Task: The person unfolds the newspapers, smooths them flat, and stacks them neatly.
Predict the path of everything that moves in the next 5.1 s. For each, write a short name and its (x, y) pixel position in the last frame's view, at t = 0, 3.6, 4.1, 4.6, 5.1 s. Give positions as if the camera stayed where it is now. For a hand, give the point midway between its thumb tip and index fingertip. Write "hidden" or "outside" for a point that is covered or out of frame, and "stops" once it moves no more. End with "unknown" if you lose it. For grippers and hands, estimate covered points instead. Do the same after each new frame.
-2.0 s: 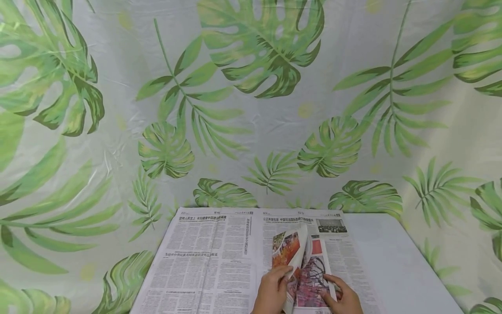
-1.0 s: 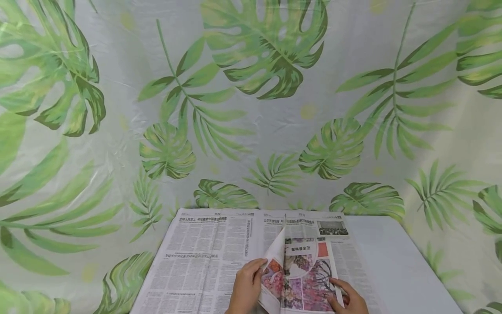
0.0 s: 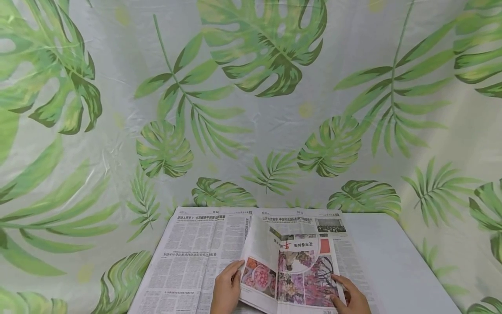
newspaper with red masthead and colorful photos: (287, 272) (281, 287) stops
left hand: (246, 264) (238, 302) (235, 293) (234, 286) (232, 280)

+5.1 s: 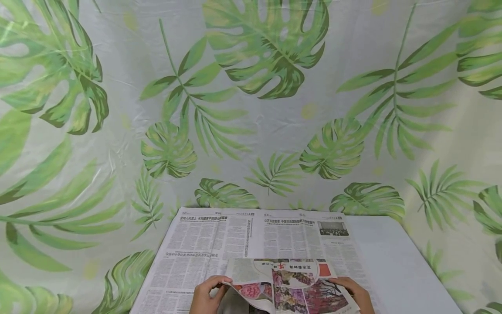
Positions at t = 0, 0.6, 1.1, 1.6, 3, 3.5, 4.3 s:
newspaper with red masthead and colorful photos: (282, 289) (283, 291) (281, 289) (282, 295) (282, 279) (279, 274) (277, 266)
left hand: (234, 280) (230, 274) (225, 272) (229, 273) (232, 274) stops

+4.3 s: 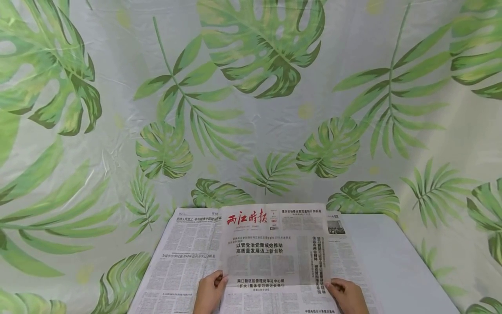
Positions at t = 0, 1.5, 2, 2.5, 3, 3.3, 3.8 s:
left hand: (231, 275) (234, 279) (236, 280) (237, 279) (260, 286) (284, 283) (302, 279)

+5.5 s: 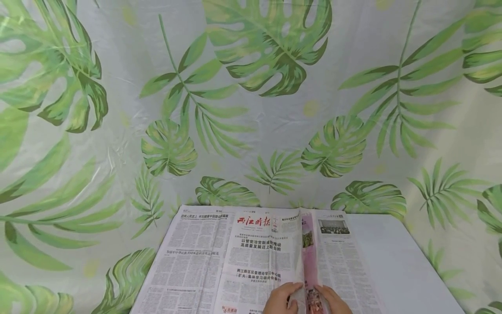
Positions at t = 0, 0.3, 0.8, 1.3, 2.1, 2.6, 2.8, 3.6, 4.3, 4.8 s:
newspaper with red masthead and colorful photos: (268, 264) (273, 263) (286, 261) (297, 259) (291, 259) (287, 259) (285, 259) (274, 261) (270, 261) (270, 262)
left hand: (303, 290) (296, 283) (284, 274) (270, 269) (245, 265) (235, 266) (230, 266) (201, 273) (181, 277) (176, 281)
right hand: (316, 295) (320, 289) (329, 284) (339, 281) (349, 282) (355, 283) (355, 283) (365, 285) (371, 287) (374, 289)

